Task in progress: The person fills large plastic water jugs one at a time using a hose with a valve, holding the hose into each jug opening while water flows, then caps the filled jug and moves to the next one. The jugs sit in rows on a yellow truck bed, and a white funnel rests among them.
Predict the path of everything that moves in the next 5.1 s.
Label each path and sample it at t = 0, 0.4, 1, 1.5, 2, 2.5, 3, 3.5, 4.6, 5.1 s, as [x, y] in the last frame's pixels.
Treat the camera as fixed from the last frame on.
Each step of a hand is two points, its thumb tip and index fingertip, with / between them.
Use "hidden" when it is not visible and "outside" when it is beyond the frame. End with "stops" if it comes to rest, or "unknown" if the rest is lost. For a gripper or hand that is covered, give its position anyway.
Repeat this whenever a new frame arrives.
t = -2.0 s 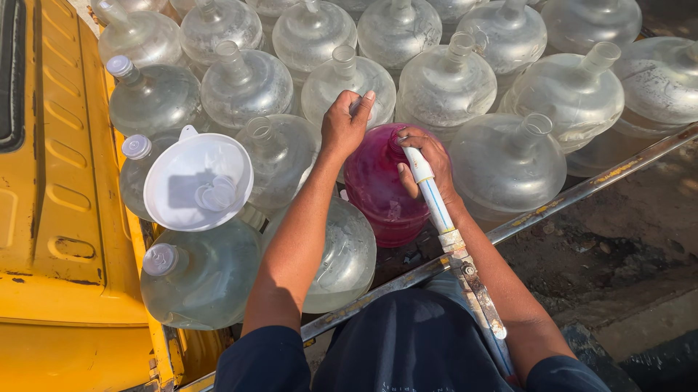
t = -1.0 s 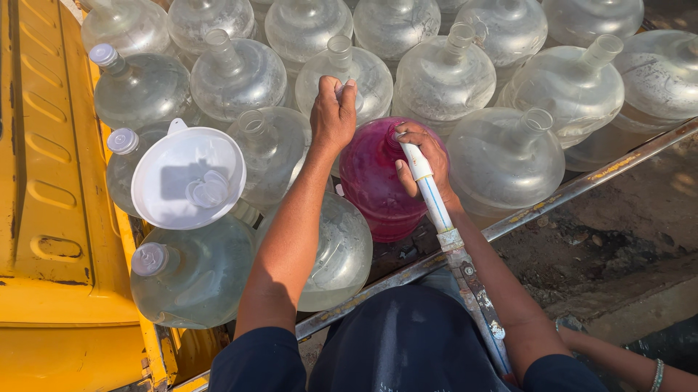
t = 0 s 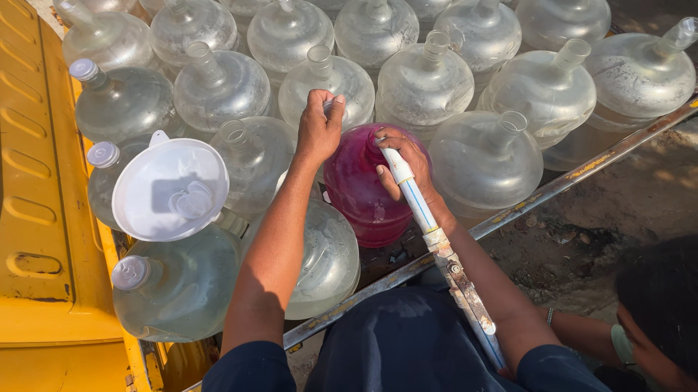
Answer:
white pipe hose with valve: [436, 240] [437, 211] [448, 221] [467, 212] [533, 200] [527, 214] [521, 195] [523, 202] [494, 239] [492, 236]
translucent jug cap: [328, 106] [341, 98] [357, 121] [364, 98] [365, 106] [355, 124] [345, 146] stops
left hand: [340, 100]/[330, 103] [351, 91]/[340, 92] [366, 115]/[351, 119] [372, 88]/[368, 85] [374, 109]/[377, 96] [395, 114]/[393, 93] [504, 111]/[513, 97] [509, 110]/[508, 106] [482, 138]/[491, 121] [482, 128]/[489, 115]
right hand: [381, 170]/[383, 147] [385, 150]/[387, 130] [387, 166]/[389, 145] [401, 147]/[401, 125] [510, 102]/[522, 76] [496, 128]/[506, 111] [485, 123]/[509, 97] [495, 121]/[511, 108] [464, 157]/[479, 141] [462, 153]/[476, 136]

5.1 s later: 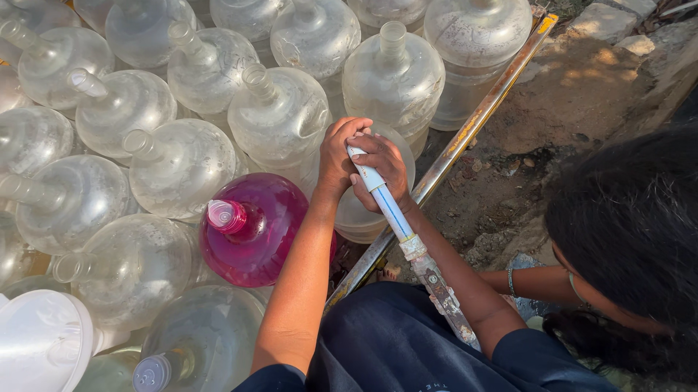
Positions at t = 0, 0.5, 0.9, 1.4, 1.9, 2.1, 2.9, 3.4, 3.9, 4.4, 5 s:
white pipe hose with valve: [413, 248] [418, 249] [424, 248] [425, 263] [420, 265] [425, 265] [434, 272] [438, 266] [439, 266] [441, 262] [447, 258]
left hand: [368, 138]/[368, 123] [366, 141]/[363, 126] [367, 147]/[363, 129] [377, 152]/[376, 136] [387, 151]/[386, 131] [388, 151]/[387, 132] [387, 164]/[384, 146] [389, 159]/[384, 145] [392, 159]/[386, 144] [387, 160]/[380, 145] [384, 158]/[376, 140]
right hand: [355, 175]/[358, 158] [353, 180]/[358, 164] [354, 180]/[352, 159] [362, 187]/[361, 167] [365, 181]/[367, 164] [366, 182]/[368, 165] [374, 194]/[375, 174] stops

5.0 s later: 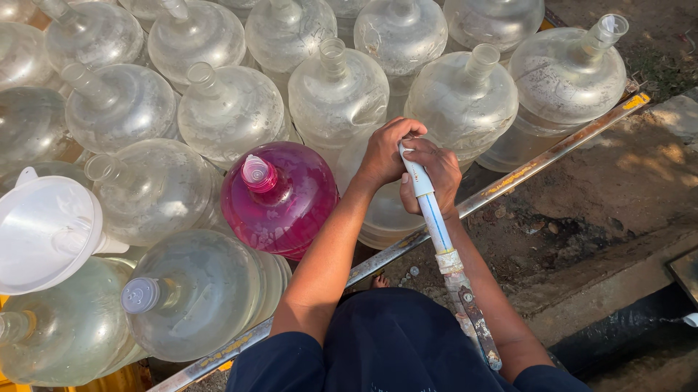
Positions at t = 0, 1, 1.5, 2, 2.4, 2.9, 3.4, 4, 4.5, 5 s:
white pipe hose with valve: [449, 261] [451, 260] [436, 255] [438, 249] [438, 246] [436, 245] [427, 245] stops
white plastic funnel: [44, 234] [44, 234] [44, 234] [9, 228] [180, 193] [183, 184] stops
translucent jug cap: hidden hidden hidden hidden hidden [216, 197] [208, 153] [373, 127] [364, 127] [375, 120]
left hand: [423, 150]/[422, 130] [422, 148]/[420, 129] [177, 149]/[145, 121] [92, 254]/[75, 237] [223, 244]/[222, 229] [217, 213]/[214, 190] [209, 147]/[204, 132] [377, 131]/[373, 108] [380, 124]/[374, 112] [382, 118]/[380, 108]
right hand: [404, 173]/[410, 154] [406, 171]/[412, 153] [404, 163]/[411, 145] [404, 156]/[412, 138] [403, 153]/[411, 136] [401, 151]/[409, 134] [398, 154]/[402, 136] [387, 141]/[404, 128] [394, 132]/[401, 121] [391, 128]/[399, 121]

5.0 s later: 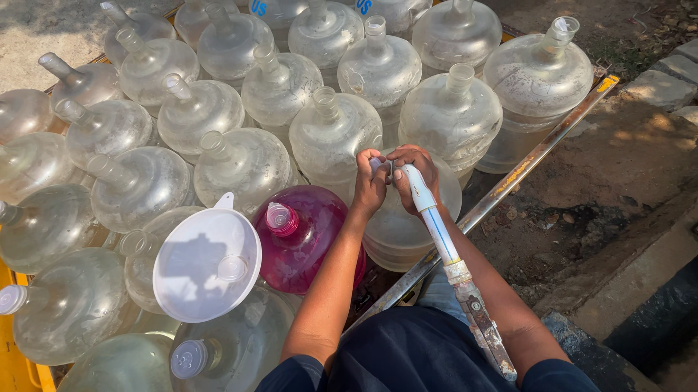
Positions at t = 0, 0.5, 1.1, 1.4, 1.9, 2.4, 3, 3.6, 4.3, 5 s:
translucent jug cap: [376, 164] [375, 168] [373, 172] [375, 172] [377, 171] [378, 171] [378, 171] [378, 172] [381, 172] [412, 101]
left hand: [382, 161]/[378, 153] [387, 166]/[369, 151] [386, 174]/[372, 157] [386, 174]/[379, 158] [389, 167]/[382, 160] [391, 165]/[385, 162] [390, 164]/[383, 162] [390, 165]/[384, 163] [393, 166]/[386, 165] [422, 105]/[426, 79]

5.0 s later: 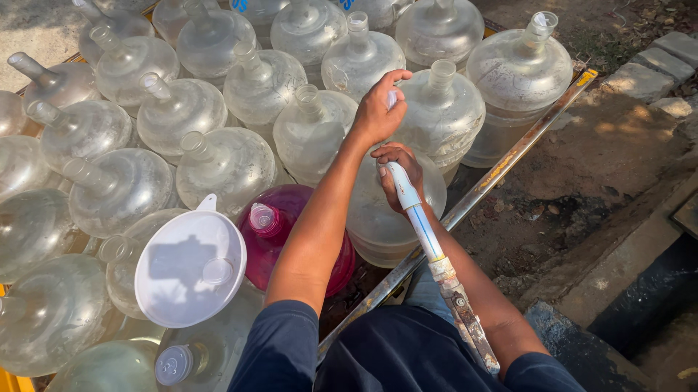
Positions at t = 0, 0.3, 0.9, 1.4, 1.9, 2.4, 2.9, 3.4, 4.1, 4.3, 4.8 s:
translucent jug cap: [390, 99] [429, 82] [433, 80] [443, 80] [347, 129] [350, 163] [361, 164] [362, 165] [364, 171] stops
left hand: [401, 104]/[404, 77] [439, 93]/[442, 69] [448, 85]/[453, 76] [451, 85]/[451, 77] [356, 112]/[360, 117] [360, 153]/[356, 154] [371, 155]/[371, 156] [373, 156]/[369, 157] [347, 157]/[362, 156] [336, 155]/[359, 154] [346, 154]/[365, 154]

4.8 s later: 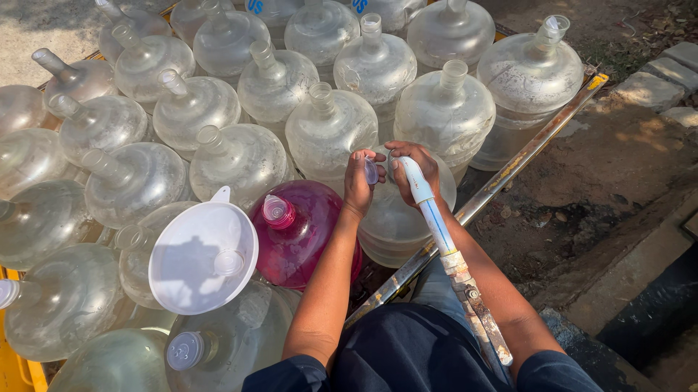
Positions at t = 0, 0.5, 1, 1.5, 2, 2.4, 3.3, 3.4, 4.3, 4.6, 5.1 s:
white pipe hose with valve: [453, 262] [452, 263] [452, 262] [452, 261] [452, 261] [452, 261] [458, 257] [458, 257] [465, 250] [470, 245] [471, 244]
left hand: [355, 154]/[373, 154] [361, 156]/[376, 157] [364, 156]/[377, 157] [368, 156]/[378, 158] [370, 156]/[379, 158] [372, 157]/[381, 158] [373, 154]/[379, 156] [373, 154]/[378, 156] [376, 158]/[373, 162] [372, 159]/[368, 163] [370, 160]/[366, 162]

